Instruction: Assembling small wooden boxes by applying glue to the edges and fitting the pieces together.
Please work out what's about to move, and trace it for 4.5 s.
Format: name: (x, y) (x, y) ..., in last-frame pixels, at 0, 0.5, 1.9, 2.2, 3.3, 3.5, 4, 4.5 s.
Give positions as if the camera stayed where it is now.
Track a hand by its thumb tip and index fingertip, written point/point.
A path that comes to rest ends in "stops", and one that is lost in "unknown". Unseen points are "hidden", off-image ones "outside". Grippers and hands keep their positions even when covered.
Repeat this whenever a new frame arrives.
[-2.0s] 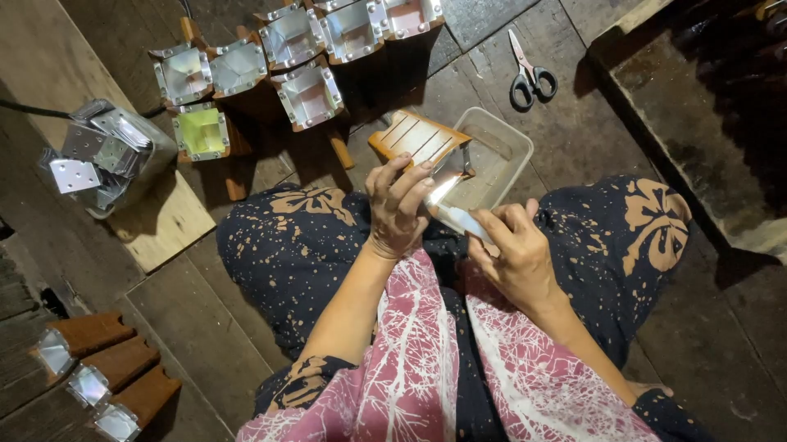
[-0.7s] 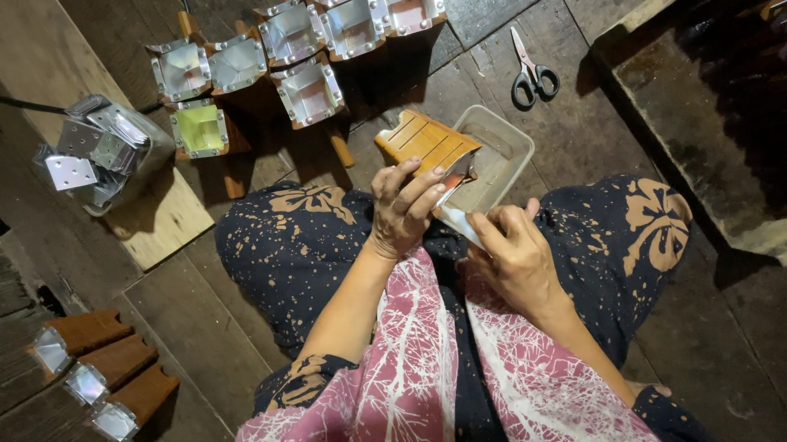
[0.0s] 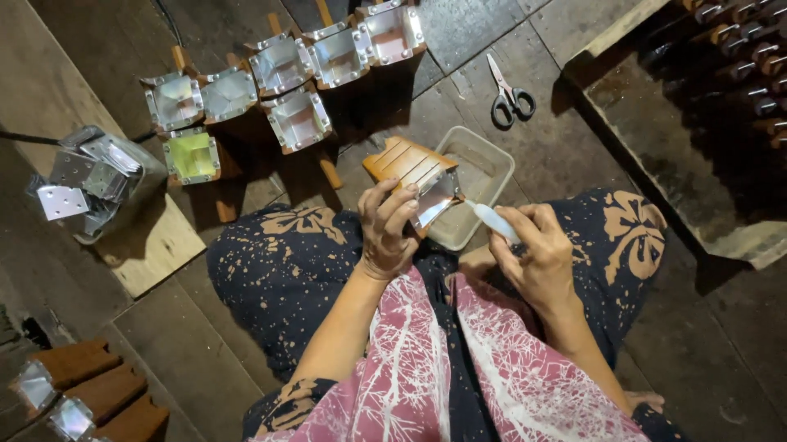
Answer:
wooden box with silver lining and yellowish handle: (413, 179) (422, 181) (416, 261) (416, 255) (421, 256) (423, 256) (423, 242) (423, 229)
small white glue bottle: (493, 220) (488, 224) (465, 217) (461, 219) (463, 215) (458, 215) (478, 208) (482, 216)
left hand: (424, 217)/(415, 207) (433, 217)/(431, 212) (410, 243)/(435, 208) (402, 233)/(435, 210) (418, 250)/(433, 199) (423, 252)/(436, 202) (425, 253)/(425, 188) (432, 249)/(421, 178)
right hand: (497, 230)/(497, 213) (491, 231)/(489, 214) (497, 219)/(465, 210) (487, 219)/(465, 213) (497, 212)/(466, 207) (494, 214)/(456, 207) (502, 216)/(481, 201) (503, 217)/(483, 210)

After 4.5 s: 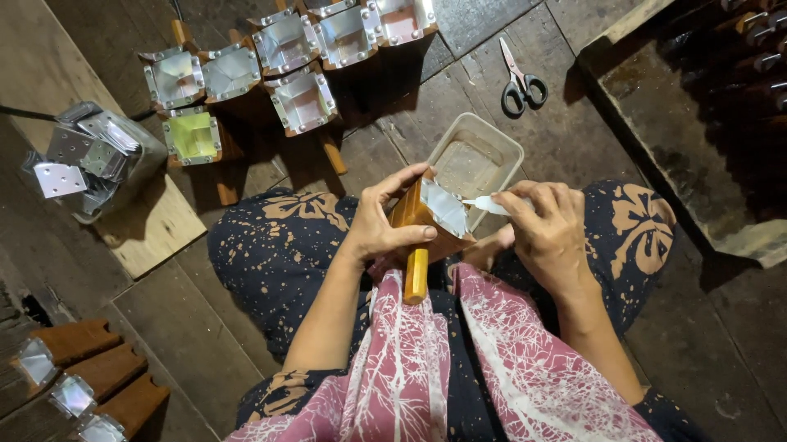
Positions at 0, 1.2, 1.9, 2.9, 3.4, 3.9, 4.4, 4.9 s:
wooden box with silver lining and yellowish handle: (432, 216) (434, 211) (105, 232) (89, 327) (85, 335) stops
wooden box with yellow-green lining: (195, 138) (195, 138) (195, 138) (195, 138) (195, 138) (168, 156) (403, 198) (477, 191)
small white glue bottle: (491, 205) (495, 201) (581, 167) (559, 165) (560, 162) (569, 130) (545, 137) (549, 143)
left hand: (439, 237)/(429, 164) (449, 247)/(434, 168) (155, 241)/(41, 281) (113, 311)/(93, 325) (169, 230)/(127, 239) (212, 169)/(139, 165) (393, 213)/(367, 171) (443, 177)/(458, 201)
right hand: (513, 207)/(493, 198) (521, 205)/(496, 191) (572, 175)/(586, 161) (555, 175)/(566, 158) (553, 173)/(563, 153) (552, 141)/(565, 128) (536, 142)/(554, 126) (577, 155)/(549, 110)

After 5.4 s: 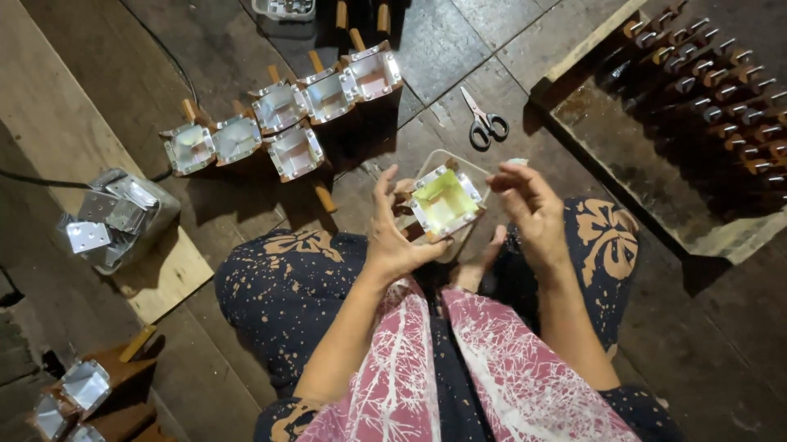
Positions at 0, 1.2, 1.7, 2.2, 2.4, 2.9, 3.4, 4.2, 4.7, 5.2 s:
wooden box with yellow-green lining: (444, 204) (436, 191) (462, 208) (441, 224) (445, 226) (428, 221) (417, 196) (371, 195) (377, 190) (378, 191)
small white glue bottle: (516, 163) (516, 163) (516, 163) (516, 163) (516, 163) (516, 163) (514, 170) (436, 234) (418, 247) (418, 252)
left hand: (442, 241)/(386, 168) (439, 216)/(380, 189) (454, 270)/(417, 175) (441, 264)/(420, 188) (441, 266)/(422, 189) (438, 260)/(403, 191) (432, 231)/(441, 221) (396, 214)/(361, 204) (405, 229)/(382, 207) (409, 227)/(389, 212)
right hand: (500, 194)/(497, 163) (477, 214)/(535, 173) (463, 208)/(483, 173) (482, 220)/(490, 163) (482, 221)/(487, 166) (539, 180)/(555, 161) (499, 176)/(527, 155) (441, 245)/(445, 226) (430, 258)/(426, 241) (430, 261)/(425, 245)

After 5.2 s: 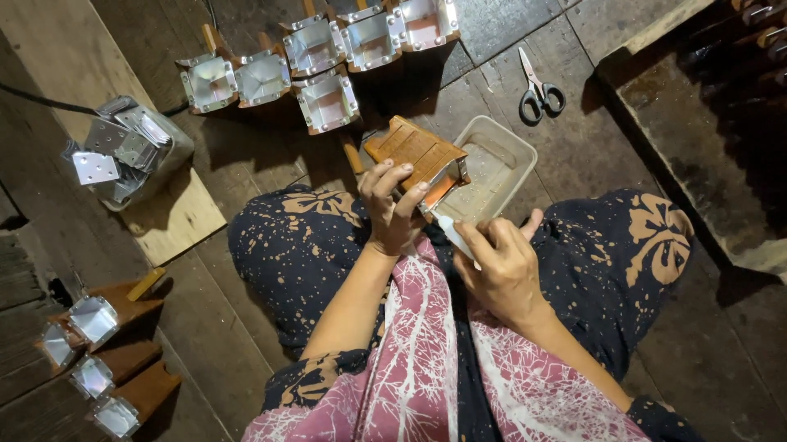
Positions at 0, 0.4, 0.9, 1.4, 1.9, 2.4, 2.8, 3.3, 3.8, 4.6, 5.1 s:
wooden box with yellow-green lining: (418, 161) (419, 161) (418, 162) (420, 163) (425, 168) (433, 171) (435, 171) (441, 198) (440, 243) (441, 243) (433, 232)
small white glue bottle: (454, 233) (452, 234) (457, 236) (453, 235) (508, 214) (501, 215) (498, 216) (541, 184) (485, 208) (480, 211) (506, 215)
left hand: (444, 204)/(426, 185) (445, 201)/(427, 184) (442, 204)/(424, 186) (442, 214)/(433, 188) (450, 208)/(425, 184) (451, 212)/(438, 191) (451, 208)/(440, 191) (443, 237)/(419, 155) (446, 240)/(452, 224) (441, 244)/(455, 213) (434, 240)/(438, 192)
right hand: (462, 243)/(460, 226) (457, 246)/(457, 229) (463, 247)/(464, 229) (454, 244)/(457, 226) (503, 220)/(510, 203) (498, 220)/(500, 205) (498, 222)/(498, 207) (539, 192)/(543, 172) (512, 207)/(494, 200) (499, 222)/(488, 199) (522, 221)/(510, 209)

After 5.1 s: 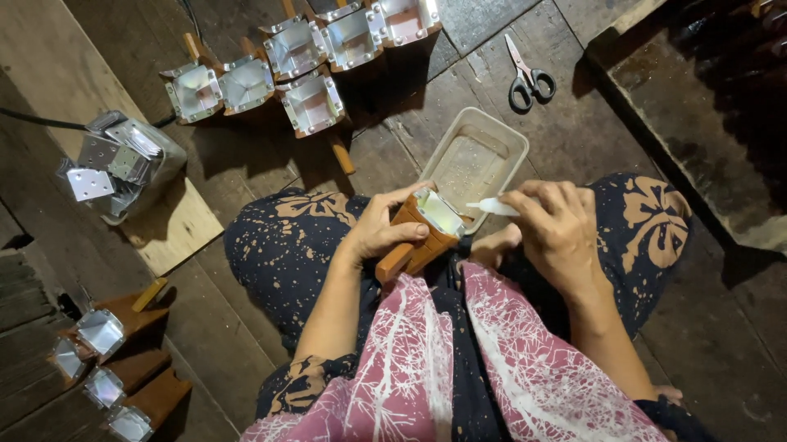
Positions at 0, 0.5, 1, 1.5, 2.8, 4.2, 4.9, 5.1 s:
wooden box with yellow-green lining: (428, 227) (431, 228) (433, 225) (436, 220) (442, 241) (432, 204) (438, 215) (438, 216)
small white glue bottle: (497, 206) (488, 220) (486, 217) (492, 213) (487, 208) (507, 195) (489, 200) (489, 201)
left hand: (428, 235)/(431, 186) (430, 242)/(430, 182) (433, 248)/(430, 181) (434, 248)/(436, 181) (431, 219)/(453, 209) (437, 246)/(424, 165) (440, 253)/(445, 178) (443, 255)/(447, 181)
right hand: (516, 211)/(503, 199) (499, 222)/(495, 214) (498, 220)/(493, 214) (505, 213)/(498, 205) (502, 208)/(493, 201) (517, 203)/(513, 185) (498, 200)/(494, 189) (501, 201)/(496, 192)

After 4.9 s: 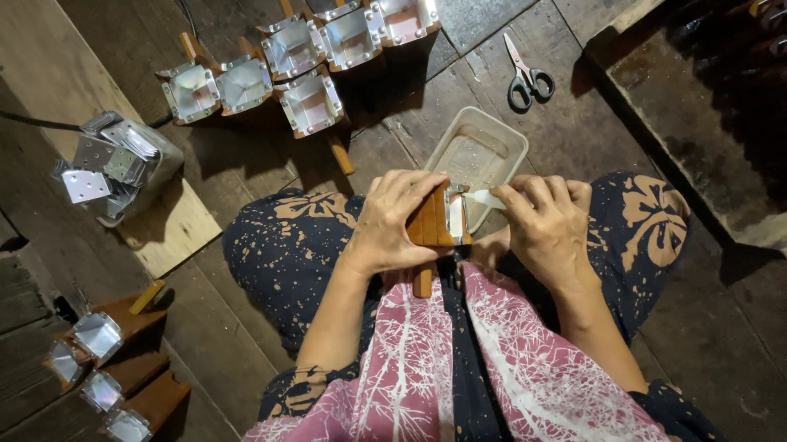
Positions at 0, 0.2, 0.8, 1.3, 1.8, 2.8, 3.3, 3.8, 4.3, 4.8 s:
wooden box with yellow-green lining: (438, 215) (438, 216) (431, 209) (432, 203) (407, 176) (444, 194) (436, 184) (151, 314) (150, 359) (157, 348)
small white glue bottle: (489, 199) (489, 200) (488, 221) (484, 215) (563, 126) (545, 138) stops
left hand: (440, 253)/(445, 177) (444, 255)/(447, 180) (435, 235)/(436, 174) (437, 253)/(441, 183) (422, 216)/(391, 178) (461, 235)/(403, 154) (439, 224)/(366, 156) (176, 292)/(133, 340) (169, 346)/(145, 399) (174, 332)/(152, 386)
right hand: (498, 199)/(494, 189) (500, 201)/(496, 191) (507, 222)/(493, 215) (504, 216)/(491, 206) (552, 137)/(574, 120) (489, 181)/(472, 147) (487, 163)/(475, 138) (546, 147)/(537, 136) (538, 153)/(538, 140) (520, 155)/(524, 141)

